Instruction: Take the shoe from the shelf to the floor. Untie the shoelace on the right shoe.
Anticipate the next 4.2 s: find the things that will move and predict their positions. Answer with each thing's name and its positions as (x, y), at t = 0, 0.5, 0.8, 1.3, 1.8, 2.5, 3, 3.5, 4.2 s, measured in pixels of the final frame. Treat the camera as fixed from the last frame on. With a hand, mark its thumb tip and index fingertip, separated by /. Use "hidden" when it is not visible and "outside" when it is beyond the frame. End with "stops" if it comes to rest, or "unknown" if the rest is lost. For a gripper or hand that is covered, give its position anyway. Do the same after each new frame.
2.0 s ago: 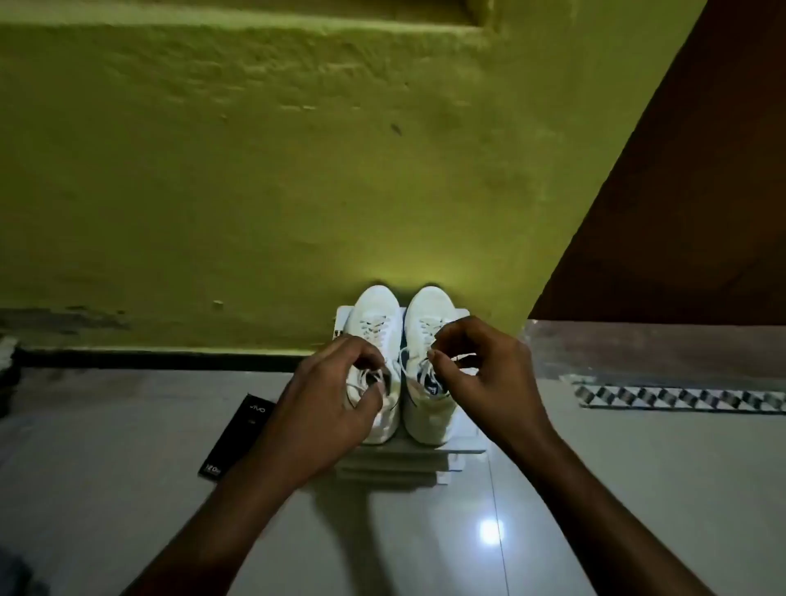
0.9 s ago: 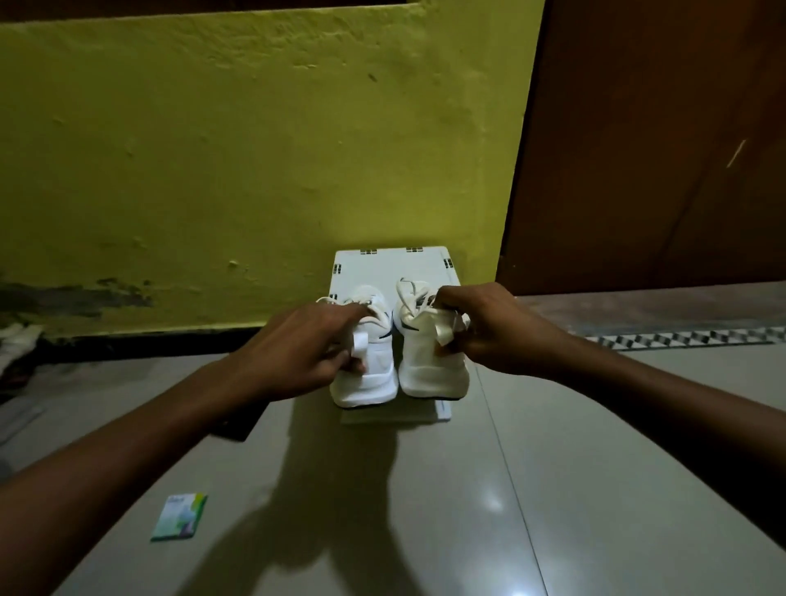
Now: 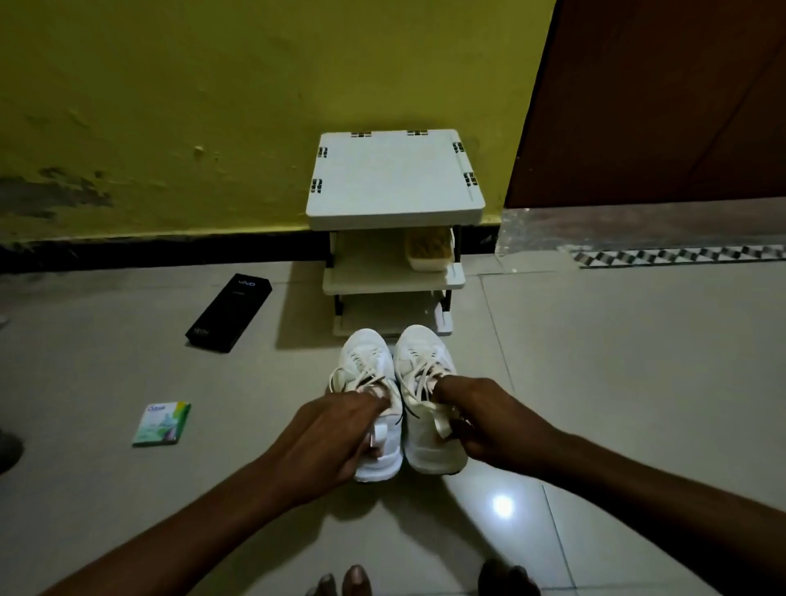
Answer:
white sneaker: (427, 396) (425, 400) (432, 398) (455, 389) stops
white shoelace: (424, 374) (425, 399) (425, 397) (432, 395) (429, 400) (431, 400) (431, 398) (433, 400) (438, 400)
left hand: (367, 440)/(381, 421) (380, 452)/(375, 452) (371, 467)/(385, 435) (428, 395)/(427, 385) (416, 384)/(424, 383) (418, 379)/(421, 383) (421, 369)/(436, 359) (428, 381)/(435, 382) (443, 377)/(432, 376)
right hand: (456, 426)/(444, 413) (456, 469)/(439, 446) (448, 471)/(432, 436) (438, 410)/(449, 398) (436, 404)/(445, 394) (445, 407)/(443, 395) (451, 411)/(446, 403) (454, 410)/(449, 405) (462, 414)/(457, 412)

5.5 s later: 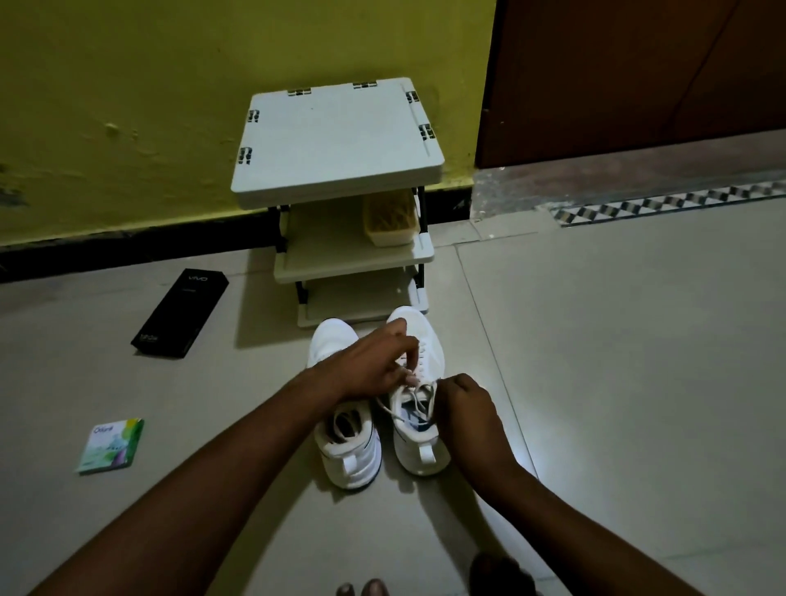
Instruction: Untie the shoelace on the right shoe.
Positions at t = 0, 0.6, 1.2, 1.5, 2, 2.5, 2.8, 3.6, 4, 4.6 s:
left hand: (408, 369)/(408, 364) (348, 310)/(351, 311) (391, 333)/(400, 337) (384, 366)/(379, 362) (411, 393)/(404, 364) (409, 390)/(395, 382) (406, 394)/(392, 384) (413, 401)/(396, 384) stops
right hand: (445, 413)/(439, 410) (444, 400)/(442, 408) (444, 397)/(443, 405) (439, 397)/(442, 389) (425, 379)/(419, 374) (412, 386)/(413, 377) (407, 393)/(418, 373) (426, 378)/(421, 365) (423, 380)/(419, 379) (423, 395)/(420, 375)

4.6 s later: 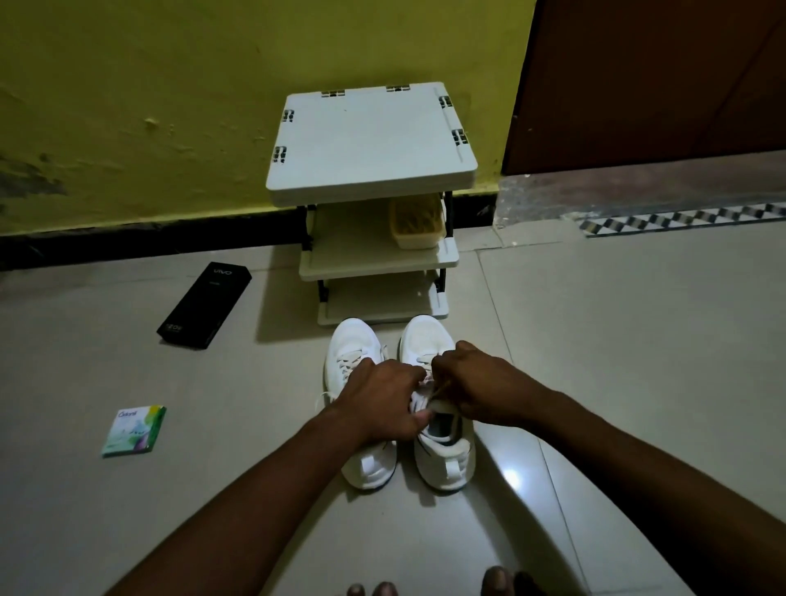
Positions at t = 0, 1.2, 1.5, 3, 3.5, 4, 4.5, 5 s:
white shoelace: (426, 385) (430, 386) (434, 385) (451, 384) (439, 380) (442, 386) stops
left hand: (435, 406)/(420, 386) (438, 411)/(419, 393) (437, 411)/(422, 387) (441, 411)/(424, 385) (446, 408)/(426, 391) (452, 401)/(427, 374) (435, 395)/(426, 389) (433, 389)/(426, 391)
right hand: (443, 400)/(440, 380) (446, 387)/(441, 373) (455, 379)/(455, 383) (484, 336)/(498, 352) (449, 370)/(471, 372) (455, 371)/(471, 379) (464, 388)/(455, 387) (463, 403)/(454, 396)

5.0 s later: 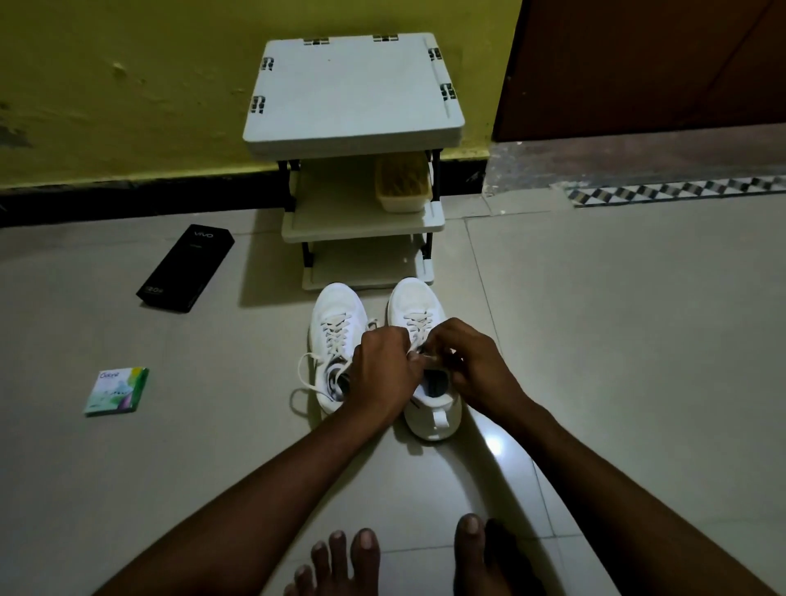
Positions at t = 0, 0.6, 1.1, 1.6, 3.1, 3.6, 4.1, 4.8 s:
left hand: (414, 350)/(408, 352) (427, 342)/(404, 346) (423, 350)/(406, 345) (417, 362)/(414, 352) (432, 360)/(430, 340) (424, 348)/(421, 341) (414, 341)/(418, 343) (420, 337)/(421, 340)
right hand: (443, 364)/(435, 357) (443, 354)/(435, 352) (441, 348)/(440, 349) (437, 355)/(432, 345) (439, 362)/(457, 355) (441, 362)/(456, 362) stops

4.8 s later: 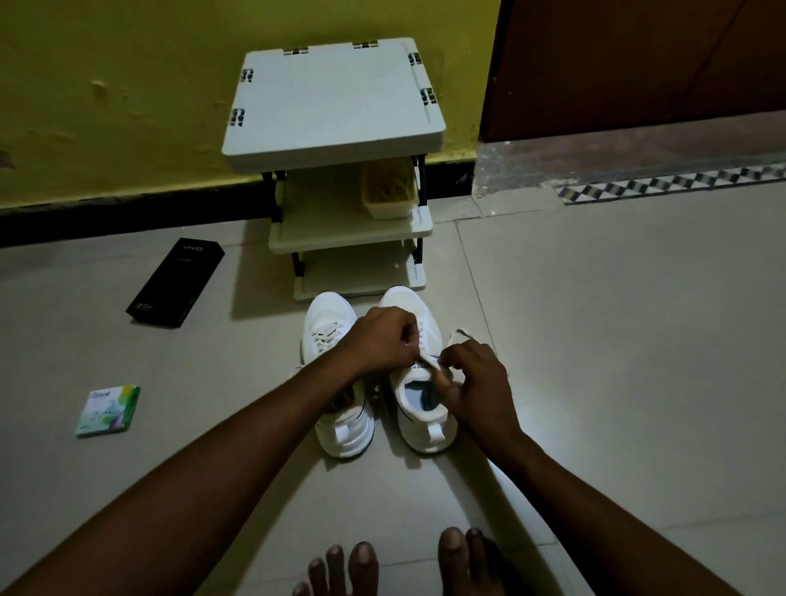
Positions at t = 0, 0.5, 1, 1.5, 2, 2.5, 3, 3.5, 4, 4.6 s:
white shoelace: (426, 359) (424, 364) (421, 356) (415, 358) (412, 356) (414, 359) (408, 354) (406, 354) (399, 345) (411, 359)
left hand: (412, 345)/(413, 347) (404, 343)/(399, 340) (415, 336)/(415, 343) (404, 330)/(396, 347) (401, 339)/(386, 345) (415, 338)/(418, 333) (388, 345)/(390, 331) (393, 321)/(398, 324) (350, 285)/(363, 296) (400, 352)/(393, 351)
right hand: (440, 373)/(445, 369) (432, 382)/(438, 381) (427, 382)/(437, 382) (430, 383)/(435, 384) (429, 382)/(435, 385) (426, 381)/(436, 383) (428, 381)/(438, 384) (427, 381)/(435, 385) (429, 382)/(436, 386) (429, 392)/(434, 388)

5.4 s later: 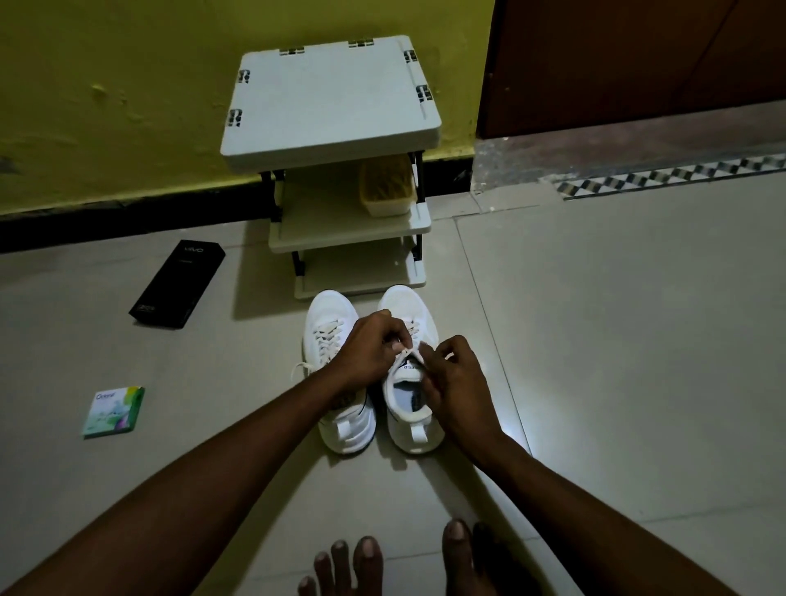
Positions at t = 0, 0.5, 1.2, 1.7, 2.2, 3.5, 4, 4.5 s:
left hand: (393, 348)/(408, 348) (401, 346)/(408, 346) (390, 356)/(409, 351) (404, 355)/(409, 348) (413, 349)/(411, 349) (407, 342)/(404, 343) (403, 349)/(400, 350) (361, 331)/(363, 320)
right hand: (423, 373)/(419, 346) (427, 368)/(428, 357) (428, 365)/(425, 351) (421, 367)/(427, 355) (426, 355)/(441, 371) (426, 355)/(431, 353) (426, 357)/(431, 352) (424, 366)/(423, 343)

